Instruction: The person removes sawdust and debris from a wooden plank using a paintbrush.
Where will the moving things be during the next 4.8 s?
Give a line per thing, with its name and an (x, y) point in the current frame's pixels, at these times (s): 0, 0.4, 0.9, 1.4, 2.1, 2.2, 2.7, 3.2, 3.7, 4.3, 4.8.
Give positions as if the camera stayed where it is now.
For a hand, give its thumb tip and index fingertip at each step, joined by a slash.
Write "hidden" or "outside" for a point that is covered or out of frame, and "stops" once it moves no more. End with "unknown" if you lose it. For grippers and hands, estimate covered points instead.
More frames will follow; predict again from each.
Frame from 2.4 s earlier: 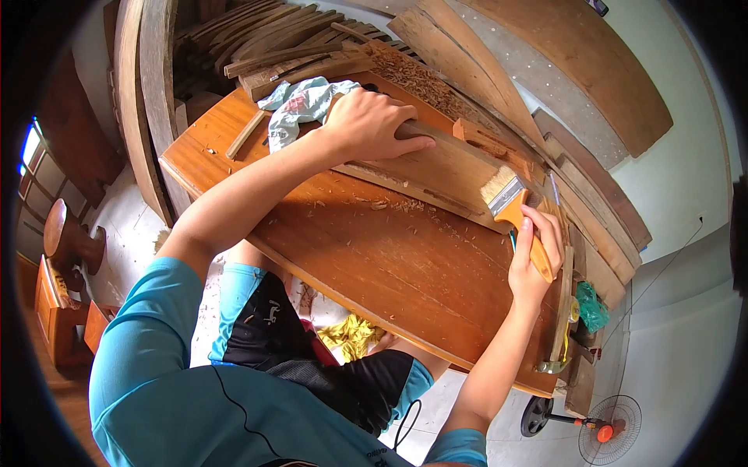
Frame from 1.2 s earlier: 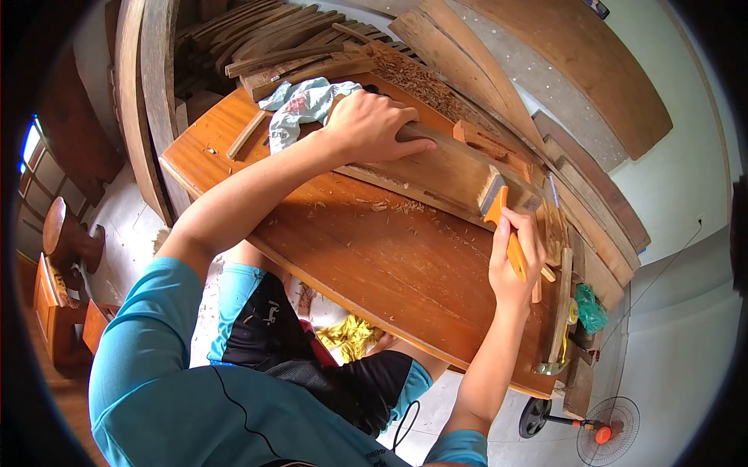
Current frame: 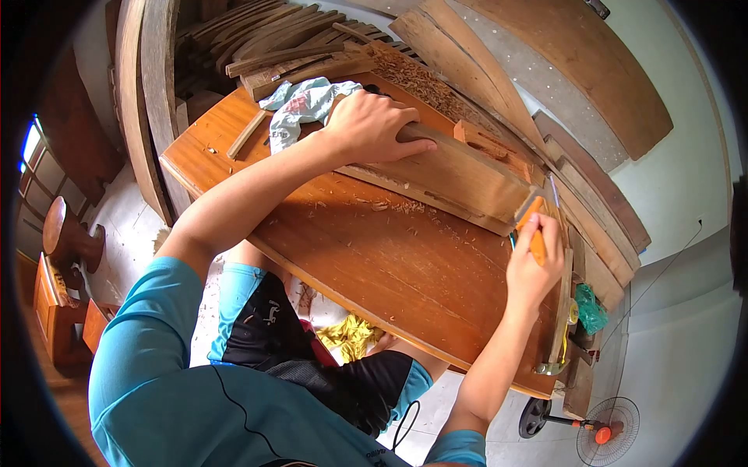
orange-handled paintbrush: (532, 219) (500, 211) (521, 212) (553, 227) (507, 208) (517, 209) (557, 226) (484, 205) (544, 220) (527, 213) (504, 208)
right hand: (533, 216)/(532, 222) (497, 211)/(501, 211) (529, 220)/(529, 212) (557, 222)/(556, 225) (511, 218)/(512, 207) (528, 216)/(526, 207) (566, 227)/(563, 226) (482, 218)/(488, 204) (553, 222)/(548, 219) (527, 217)/(527, 211) (510, 219)/(511, 208)

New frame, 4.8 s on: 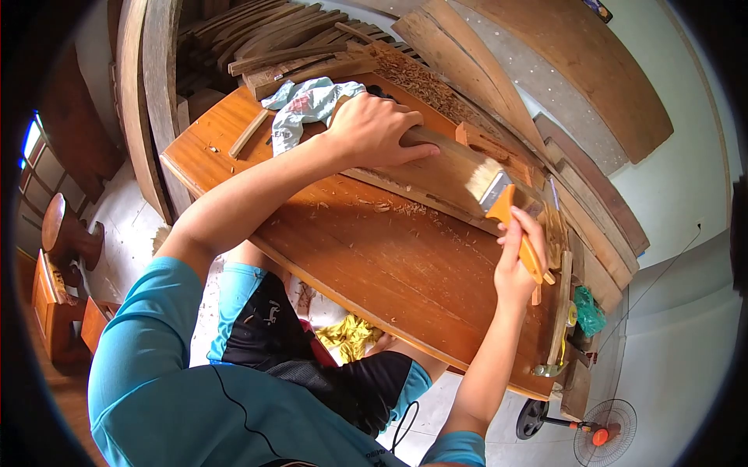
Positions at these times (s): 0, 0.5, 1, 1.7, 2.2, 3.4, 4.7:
orange-handled paintbrush: (505, 211) (557, 229) (486, 211) (548, 227) (507, 215) (506, 216) (524, 228)
right hand: (511, 222)/(512, 211) (562, 229)/(561, 227) (489, 225)/(493, 214) (553, 227)/(552, 225) (513, 226)/(513, 219) (513, 224)/(514, 216) (534, 229)/(531, 225)

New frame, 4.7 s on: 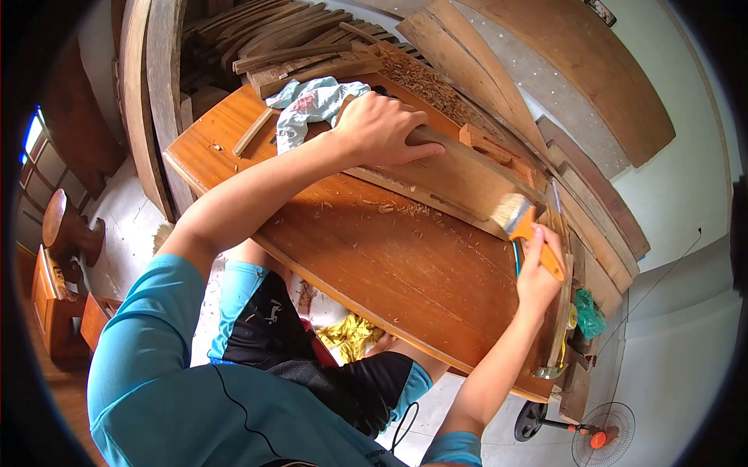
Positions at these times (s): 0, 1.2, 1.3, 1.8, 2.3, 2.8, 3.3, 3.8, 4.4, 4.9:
orange-handled paintbrush: (527, 230) (535, 229) (549, 232) (458, 213) (545, 229) (484, 213) (551, 228) (464, 207) (537, 222) (480, 207)
right hand: (536, 231)/(534, 227) (541, 231)/(538, 226) (552, 231)/(549, 228) (451, 231)/(454, 218) (550, 232)/(547, 225) (469, 223)/(475, 213) (555, 231)/(550, 227) (459, 223)/(462, 210) (528, 222)/(528, 217) (475, 220)/(477, 209)

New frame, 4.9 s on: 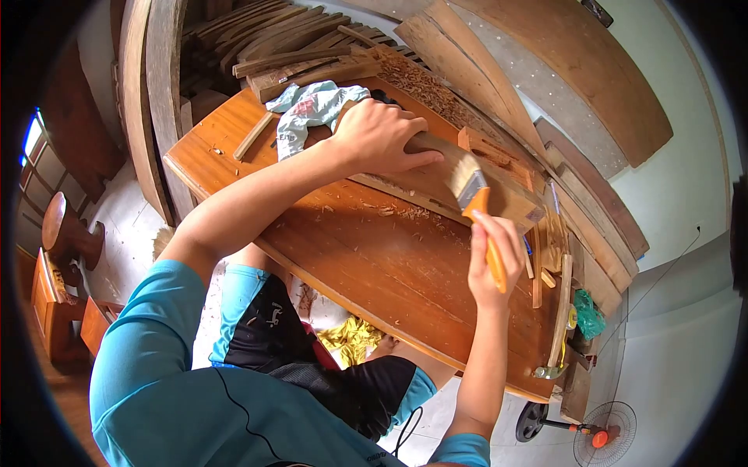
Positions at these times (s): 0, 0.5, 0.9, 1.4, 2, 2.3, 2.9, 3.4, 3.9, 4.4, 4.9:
orange-handled paintbrush: (479, 210) (534, 224) (453, 215) (526, 224) (462, 216) (458, 215) (542, 233) (450, 216) (540, 236) (461, 222) (501, 221)
right hand: (474, 223)/(476, 212) (527, 226)/(526, 220) (437, 229)/(443, 217) (529, 226)/(524, 220) (441, 227)/(448, 220) (449, 231)/(448, 220) (535, 228)/(533, 232) (442, 234)/(445, 223) (539, 233)/(535, 234) (449, 229)/(451, 223) (501, 226)/(498, 222)

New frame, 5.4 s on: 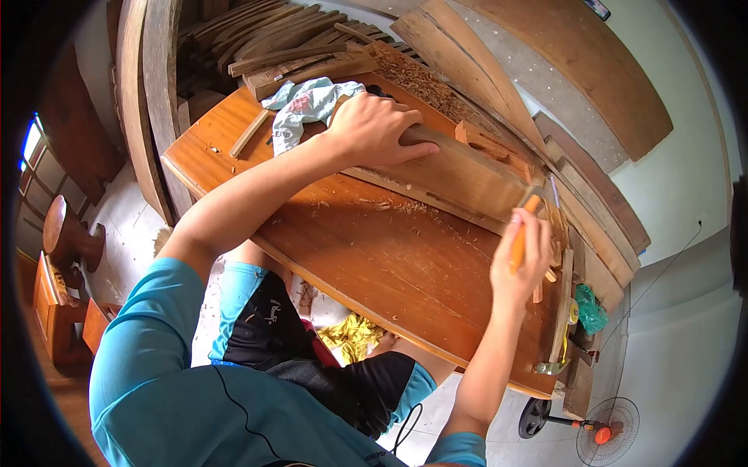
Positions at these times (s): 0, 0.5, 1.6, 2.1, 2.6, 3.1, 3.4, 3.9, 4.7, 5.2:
orange-handled paintbrush: (527, 218) (479, 209) (530, 218) (450, 215) (531, 219) (446, 217) (462, 212) (493, 206) (486, 209) (443, 214)
right hand: (517, 218)/(516, 211) (473, 219)/(471, 207) (528, 221)/(524, 212) (432, 229)/(436, 213) (529, 223)/(525, 214) (430, 229)/(433, 218) (459, 224)/(453, 211) (476, 216)/(481, 204) (481, 220)/(477, 206) (427, 231)/(429, 216)

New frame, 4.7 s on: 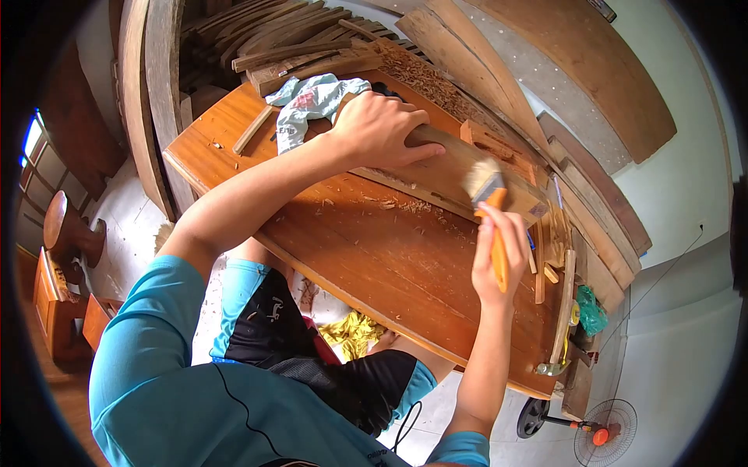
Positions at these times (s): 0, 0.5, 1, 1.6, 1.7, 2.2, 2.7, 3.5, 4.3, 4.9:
orange-handled paintbrush: (492, 210) (449, 214) (475, 210) (457, 211) (442, 215) (519, 217) (453, 216) (519, 221) (516, 216) (421, 194)
left hand: (434, 153)/(410, 123) (433, 152)/(409, 122) (435, 153)/(410, 121) (434, 152)/(411, 121) (433, 153)/(409, 122) (433, 151)/(410, 122) (434, 152)/(411, 121) (402, 126)/(400, 111) (386, 78)/(398, 110) (384, 77)/(394, 113)
right hand: (486, 220)/(483, 206) (432, 231)/(434, 216) (468, 219)/(464, 206) (441, 226)/(445, 212) (428, 232)/(428, 215) (512, 218)/(511, 205) (437, 229)/(440, 218) (507, 218)/(506, 215) (512, 219)/(526, 209) (419, 206)/(420, 190)

